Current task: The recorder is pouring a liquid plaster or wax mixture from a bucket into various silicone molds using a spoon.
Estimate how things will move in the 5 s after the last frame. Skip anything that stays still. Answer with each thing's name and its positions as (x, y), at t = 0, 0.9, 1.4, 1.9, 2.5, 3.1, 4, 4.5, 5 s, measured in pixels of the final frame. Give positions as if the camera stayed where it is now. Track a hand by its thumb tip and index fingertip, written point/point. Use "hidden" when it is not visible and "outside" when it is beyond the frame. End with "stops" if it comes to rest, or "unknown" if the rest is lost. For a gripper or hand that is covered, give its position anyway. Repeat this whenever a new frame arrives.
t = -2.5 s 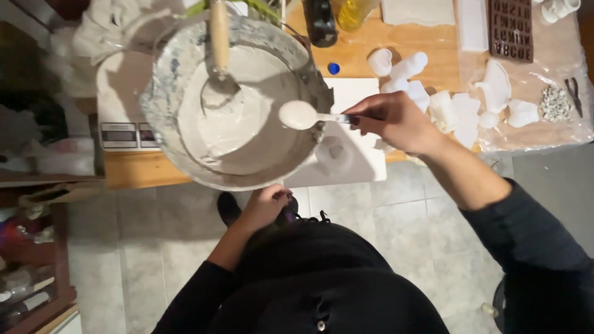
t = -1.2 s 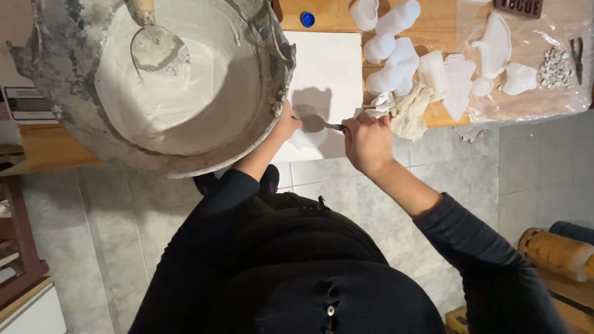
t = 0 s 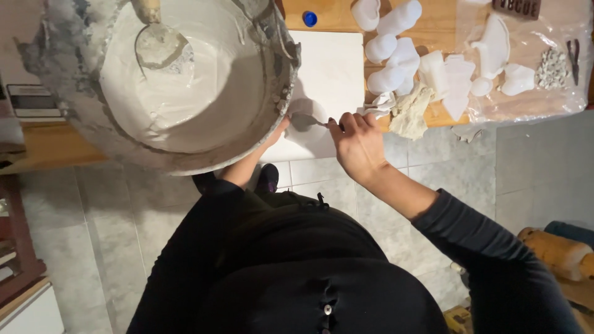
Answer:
left hand: (289, 118)/(283, 93) (289, 119)/(283, 115) (286, 120)/(281, 118) (280, 123)/(272, 99) (285, 117)/(281, 108) (291, 117)/(287, 114) stops
right hand: (340, 134)/(332, 122) (340, 131)/(333, 122) (337, 128)/(332, 120) (331, 128)/(329, 122) (338, 135)/(331, 126) (343, 139)/(337, 133) stops

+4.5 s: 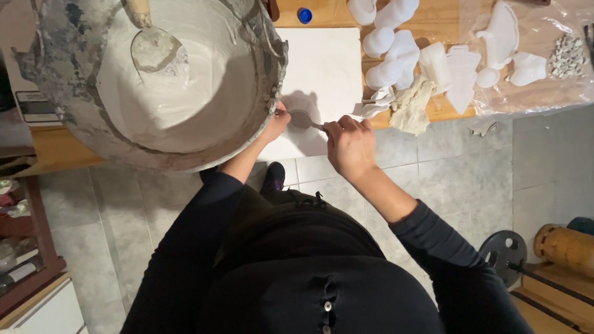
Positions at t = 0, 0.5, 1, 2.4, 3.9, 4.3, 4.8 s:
plaster-coated spoon with dark blue handle: (314, 124) (321, 123) (314, 124) (332, 120) (230, 110) (177, 110) (202, 89)
round translucent silicone mold: (298, 118) (297, 118) (298, 118) (296, 116) hidden hidden (287, 124)
left hand: (286, 113)/(283, 112) (286, 113)/(281, 113) (286, 114)/(280, 114) (286, 135)/(280, 113) (132, 177)/(148, 186) (136, 187)/(150, 188) (200, 202)/(206, 195)
right hand: (334, 135)/(328, 130) (337, 133)/(332, 128) (334, 134)/(327, 128) (353, 127)/(349, 122) (234, 115)/(231, 114) (202, 112)/(199, 105) (240, 90)/(228, 84)

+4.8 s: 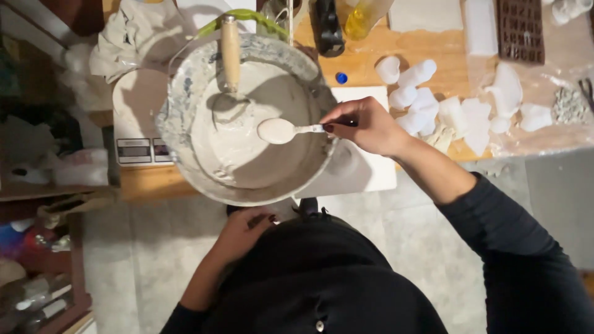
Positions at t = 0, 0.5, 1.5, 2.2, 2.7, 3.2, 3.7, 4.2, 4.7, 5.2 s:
plaster-coated spoon with dark blue handle: (303, 129) (374, 133) (362, 155) (353, 148) (352, 149) (352, 156) (351, 156) (352, 157) (352, 155) (352, 161)
left hand: (271, 222)/(273, 218) (312, 208)/(311, 202) (340, 180)/(320, 143) (332, 168)/(330, 177) (326, 174)/(330, 177) (327, 175)/(330, 177) (327, 178)/(326, 177) (322, 178)/(322, 177) stops
right hand: (331, 131)/(322, 126) (405, 137)/(394, 129) (380, 150)/(373, 147) (371, 141)/(364, 140) (370, 141)/(361, 140) (372, 145)/(361, 144) (368, 148)/(361, 148) (373, 150)/(363, 148) stops

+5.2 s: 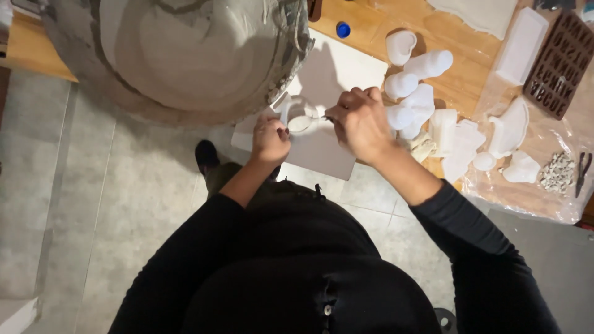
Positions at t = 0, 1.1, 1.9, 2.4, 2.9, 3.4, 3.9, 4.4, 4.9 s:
plaster-coated spoon with dark blue handle: (313, 121) (313, 121) (314, 119) (317, 120) (310, 124) (309, 119) (301, 116) (319, 111) (313, 124)
right hand: (344, 118)/(331, 110) (339, 122)/(330, 114) (341, 122)/(331, 115) (338, 124)/(335, 119) (332, 126)/(323, 119) (332, 115)/(318, 112) (321, 111)/(307, 110) (343, 108)/(335, 104) (333, 129)/(330, 124)

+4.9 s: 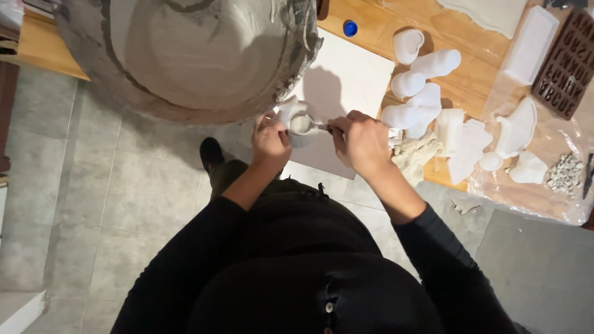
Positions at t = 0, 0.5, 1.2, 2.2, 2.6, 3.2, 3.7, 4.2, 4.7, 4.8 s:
plaster-coated spoon with dark blue handle: (316, 125) (310, 127) (374, 143) (258, 62) (235, 66) (255, 51) (358, 119) (330, 133) (323, 134) (323, 133)
left hand: (282, 135)/(285, 132) (281, 134)/(283, 134) (283, 139)/(285, 137) (152, 118)/(164, 124) (159, 121)/(171, 119) (188, 139)/(199, 137) (246, 138)/(249, 135) (270, 121)/(270, 112) (248, 131)/(248, 118) (248, 131)/(247, 119)
right hand: (337, 130)/(334, 125) (326, 130)/(322, 124) (396, 151)/(395, 142) (257, 63)/(261, 59) (245, 59)/(245, 50) (273, 58)/(269, 48) (382, 130)/(380, 116) (344, 146)/(345, 137) (339, 152)/(337, 141) (339, 154)/(337, 142)

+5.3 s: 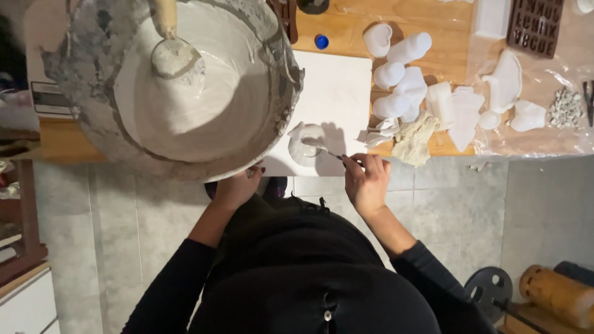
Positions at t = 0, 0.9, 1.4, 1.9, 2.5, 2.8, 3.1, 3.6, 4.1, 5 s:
plaster-coated spoon with dark blue handle: (329, 153) (367, 136) (314, 109) (258, 81) stops
left hand: (261, 170)/(258, 161) (231, 168)/(232, 153) (214, 180)/(215, 164) (218, 174)/(222, 164) (228, 177)/(233, 180) (227, 177)/(232, 179) (226, 178)/(231, 180) (227, 178)/(231, 181) (229, 182)/(233, 186) (246, 186)/(244, 185)
right hand: (349, 167)/(344, 158) (387, 156)/(384, 145) (248, 91)/(249, 86) (380, 127)/(373, 123) (386, 168)/(352, 164) (382, 164)/(349, 159) (383, 165)/(350, 161) (384, 164)/(351, 160) (384, 165)/(350, 160) (376, 168)/(343, 168)

